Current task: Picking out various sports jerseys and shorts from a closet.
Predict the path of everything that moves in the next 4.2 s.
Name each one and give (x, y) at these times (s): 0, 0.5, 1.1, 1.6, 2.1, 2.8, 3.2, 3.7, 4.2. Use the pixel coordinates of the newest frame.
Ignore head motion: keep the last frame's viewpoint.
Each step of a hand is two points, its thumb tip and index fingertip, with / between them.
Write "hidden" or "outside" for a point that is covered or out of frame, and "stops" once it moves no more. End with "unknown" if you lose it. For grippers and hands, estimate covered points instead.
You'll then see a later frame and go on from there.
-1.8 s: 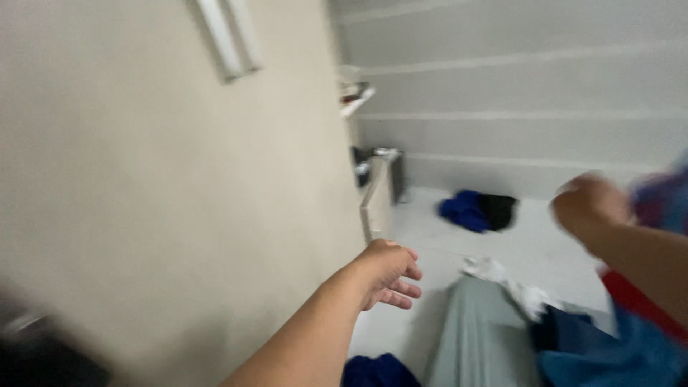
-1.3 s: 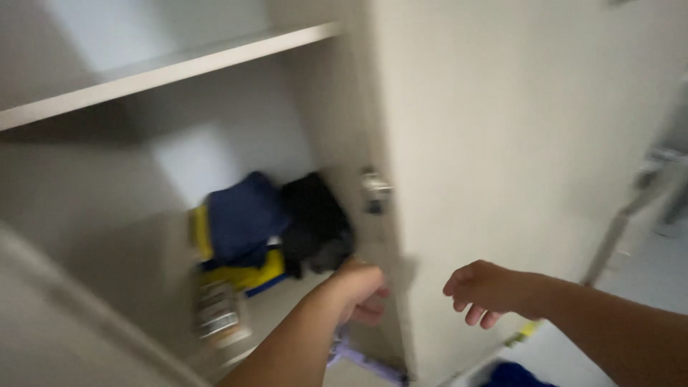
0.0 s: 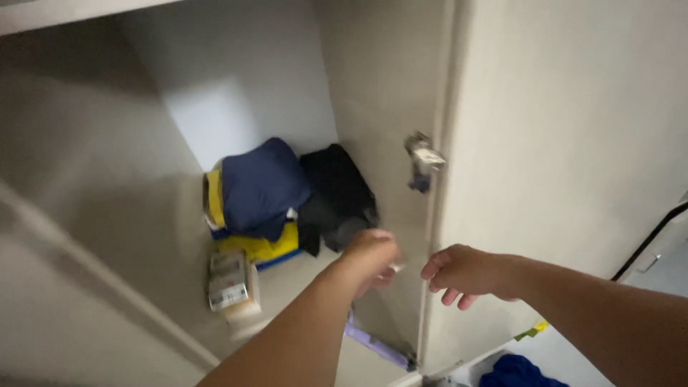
black shorts with orange piping: hidden hidden outside outside outside (583, 379) outside hidden outside
left hand: (396, 252)/(396, 240) (497, 326)/(480, 302) outside outside outside (395, 256)/(396, 258) (355, 219)/(364, 214) (626, 219)/(537, 161) (298, 250)/(293, 227)
right hand: (435, 286)/(428, 281) (549, 363)/(524, 349) outside outside outside outside/(559, 276) (615, 211)/(579, 206) outside/(563, 173) (654, 141)/(630, 139)

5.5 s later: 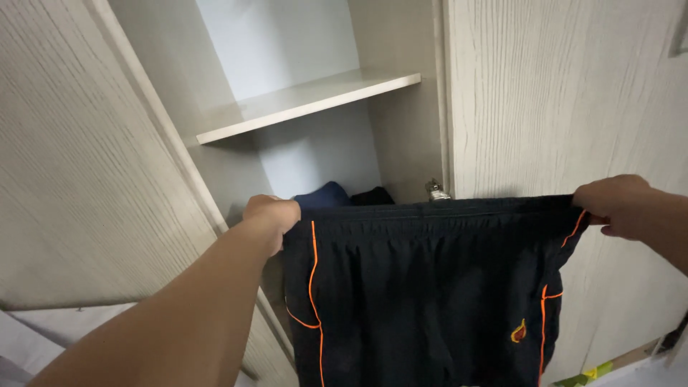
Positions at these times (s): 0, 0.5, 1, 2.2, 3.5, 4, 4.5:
black shorts with orange piping: (428, 292) (430, 291) (422, 306) (415, 311) (417, 303) (414, 328) (412, 303)
left hand: (295, 216)/(290, 214) (284, 216)/(282, 209) (331, 236)/(343, 221) (316, 275)/(304, 266) (338, 240)/(339, 242) (391, 242)/(385, 241) (384, 273)/(361, 239)
right hand: (582, 213)/(583, 219) (618, 220)/(610, 218) (496, 255)/(487, 242) (537, 248)/(530, 241) (463, 213)/(468, 228) (399, 256)/(388, 254) (418, 233)/(408, 229)

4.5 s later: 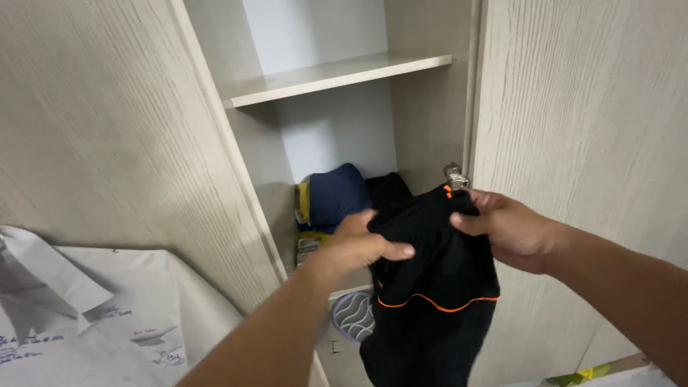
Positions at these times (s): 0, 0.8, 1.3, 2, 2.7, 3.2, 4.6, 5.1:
black shorts with orange piping: (432, 285) (470, 296) (408, 306) (438, 299) (387, 291) (413, 257) (402, 171) (401, 178)
left hand: (407, 253)/(384, 221) (386, 248)/(410, 270) (348, 232)/(376, 258) (394, 266)/(382, 254) (351, 226)/(343, 204) (359, 239)/(406, 245) (394, 174)/(396, 184) (405, 200)/(398, 200)
right hand: (445, 217)/(433, 213) (489, 213)/(469, 225) (508, 261)/(481, 276) (482, 203)/(472, 213) (417, 273)/(413, 296) (431, 210)/(406, 221) (431, 214)/(439, 225) (428, 238)/(428, 246)

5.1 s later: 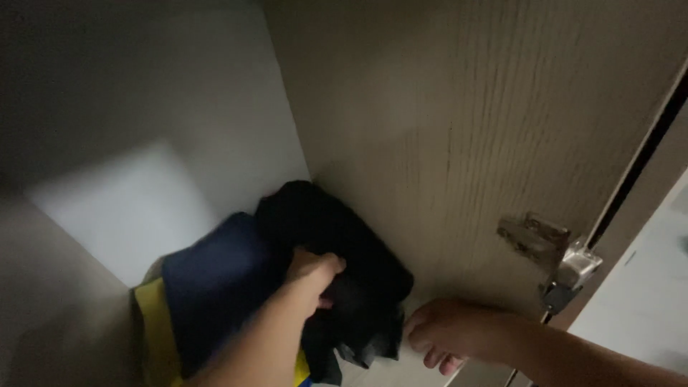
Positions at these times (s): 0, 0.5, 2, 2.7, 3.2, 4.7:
folded navy blue garment: (220, 285) (220, 285) (208, 320) (238, 305) (258, 305) (258, 305)
left hand: (341, 263)/(324, 259) (264, 256)/(224, 255) (239, 290)/(216, 272) (275, 305)/(262, 280) (341, 308)/(350, 280) outside
right hand: (414, 342)/(409, 345) (410, 336)/(404, 334) (373, 311)/(366, 314) (362, 332)/(354, 297) (381, 351)/(371, 329) outside

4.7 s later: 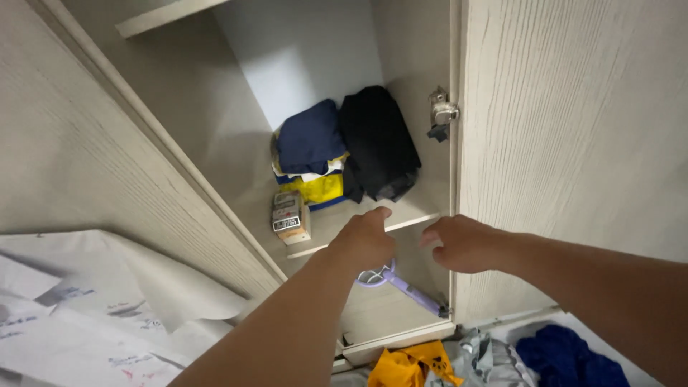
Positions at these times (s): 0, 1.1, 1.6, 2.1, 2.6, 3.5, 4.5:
red number 10 shorts: hidden hidden outside outside outside (506, 265) (579, 145)
left hand: (384, 244)/(386, 210) (374, 277)/(390, 255) (424, 370)/(409, 339) outside (449, 372)/(440, 372) (392, 194)/(392, 193) (454, 159)/(434, 74)
right hand: (442, 255)/(423, 246) (482, 311)/(487, 318) outside outside outside (592, 262)/(578, 269) (485, 37)/(461, 60)

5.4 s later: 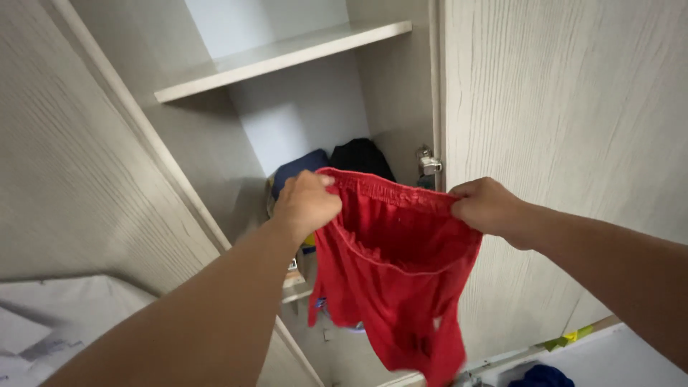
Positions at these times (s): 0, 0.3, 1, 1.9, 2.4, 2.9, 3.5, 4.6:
red number 10 shorts: (392, 269) (385, 264) (380, 303) (396, 302) (400, 287) (414, 266) (422, 290) (395, 292)
left hand: (324, 201)/(332, 177) (289, 206)/(288, 204) (264, 216)/(259, 219) (306, 217)/(315, 225) (311, 229)/(318, 184) (329, 239)/(338, 190) (333, 254)/(324, 195) (288, 234)/(278, 230)
right hand: (461, 217)/(445, 210) (493, 213)/(499, 224) (508, 219)/(515, 235) (467, 235)/(453, 245) (486, 236)/(471, 222) (497, 252)/(498, 217) (501, 258)/(485, 239) (503, 228)/(506, 224)

